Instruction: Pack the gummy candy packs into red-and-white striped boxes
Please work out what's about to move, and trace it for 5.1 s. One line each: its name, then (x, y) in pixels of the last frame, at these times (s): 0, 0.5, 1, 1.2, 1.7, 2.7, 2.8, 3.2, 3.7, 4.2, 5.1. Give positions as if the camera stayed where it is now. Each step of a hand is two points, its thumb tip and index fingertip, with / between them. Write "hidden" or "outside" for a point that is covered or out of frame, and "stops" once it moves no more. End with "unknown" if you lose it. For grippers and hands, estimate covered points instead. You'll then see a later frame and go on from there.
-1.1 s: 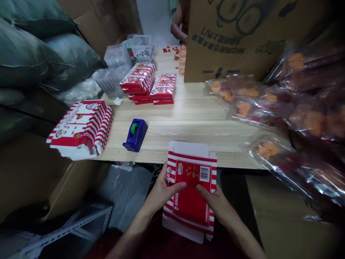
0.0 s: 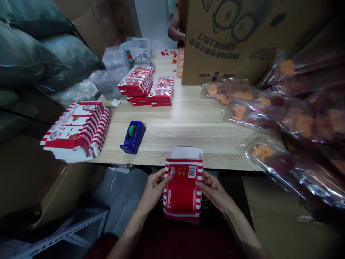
red-and-white striped box: (183, 187) (182, 196) (181, 200) (181, 196) (179, 196) (181, 199) (182, 199) (182, 200) (181, 200) (181, 198) (185, 200)
left hand: (173, 177)/(176, 169) (165, 176)/(164, 163) (167, 177)/(167, 171) (167, 174)/(168, 172) (165, 165)/(162, 156) (177, 178)/(182, 170) (178, 177)/(184, 170) (174, 176)/(185, 169) (171, 172)/(177, 166) (172, 168)/(179, 165) (172, 175)/(180, 169)
right hand: (196, 182)/(191, 170) (198, 184)/(197, 163) (194, 179)/(191, 169) (194, 174)/(191, 168) (191, 165)/(192, 156) (188, 174)/(183, 167) (188, 174)/(183, 167) (188, 174)/(182, 166) (189, 173)/(185, 169) (190, 170)/(185, 167) (198, 174)/(190, 169)

